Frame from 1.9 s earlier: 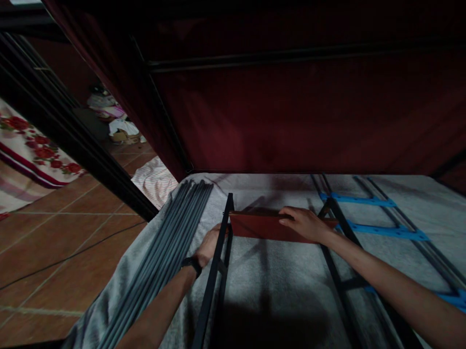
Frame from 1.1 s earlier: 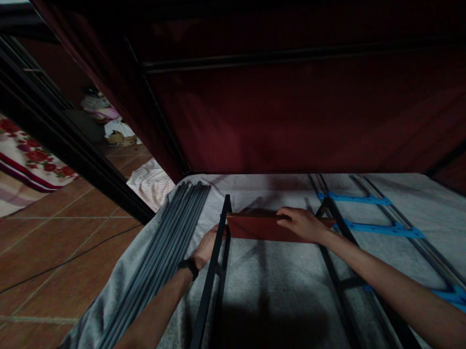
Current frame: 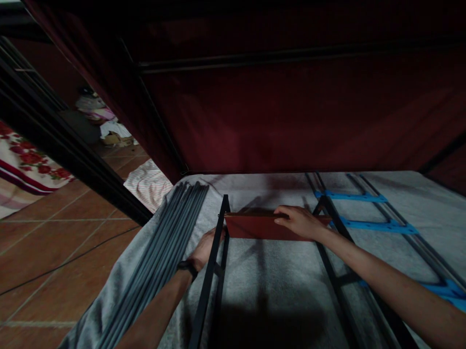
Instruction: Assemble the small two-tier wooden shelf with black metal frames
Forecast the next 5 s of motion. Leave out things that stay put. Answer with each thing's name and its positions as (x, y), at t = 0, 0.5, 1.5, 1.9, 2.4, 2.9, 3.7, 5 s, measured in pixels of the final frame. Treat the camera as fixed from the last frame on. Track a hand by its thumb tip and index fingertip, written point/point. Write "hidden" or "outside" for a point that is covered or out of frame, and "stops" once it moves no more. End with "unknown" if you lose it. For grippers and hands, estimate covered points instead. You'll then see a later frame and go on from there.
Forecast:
two-tier wooden shelf with black metal frames: (277, 276) (277, 276) (278, 279) (276, 283) (279, 281) (279, 281) (265, 259) (264, 260)
small dark screw: hidden hidden hidden (196, 279) (272, 250) (364, 243) (348, 214) hidden
right hand: (277, 219)/(274, 218) (278, 219)/(273, 218) (277, 221)/(272, 216) (278, 219)/(270, 208) (325, 246)/(307, 244) (388, 245)/(367, 241) (358, 210)/(345, 212) (340, 213)/(337, 225)

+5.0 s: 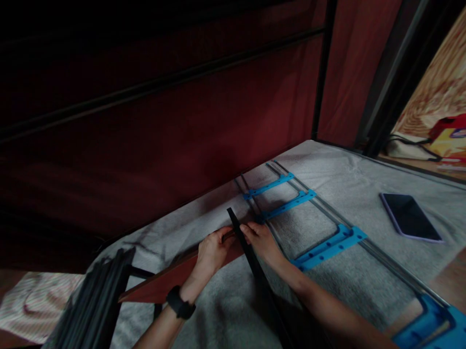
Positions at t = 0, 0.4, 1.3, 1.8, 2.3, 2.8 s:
two-tier wooden shelf with black metal frames: (200, 315) (203, 319) (203, 324) stops
left hand: (231, 238)/(236, 233) (231, 238)/(231, 221) (233, 238)/(236, 218) stops
right hand: (240, 227)/(244, 238) (242, 228)/(241, 230) (241, 226)/(243, 232) (240, 224)/(242, 234) (241, 224)/(240, 228) (240, 225)/(240, 230)

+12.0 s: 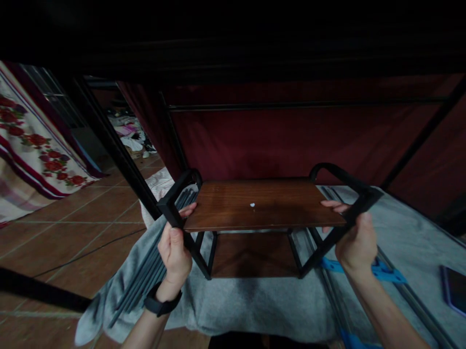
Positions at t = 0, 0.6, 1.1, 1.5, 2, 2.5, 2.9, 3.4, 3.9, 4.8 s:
left hand: (176, 229)/(190, 216) (173, 228)/(172, 226) unknown
right hand: (364, 212)/(337, 214) (354, 220)/(349, 217) (357, 218)/(350, 221) (357, 218)/(350, 224) (355, 216)/(348, 223) (356, 216)/(350, 223) (355, 216)/(352, 228) (357, 213)/(353, 223) (355, 213)/(351, 225) (353, 214)/(357, 232)

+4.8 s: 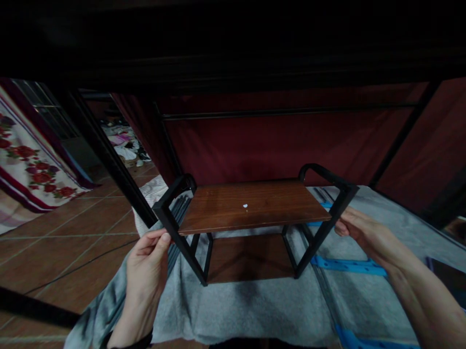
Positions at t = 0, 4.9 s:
left hand: (172, 234)/(165, 232) (189, 190)/(183, 188)
right hand: (336, 210)/(341, 226) (294, 179)/(302, 181)

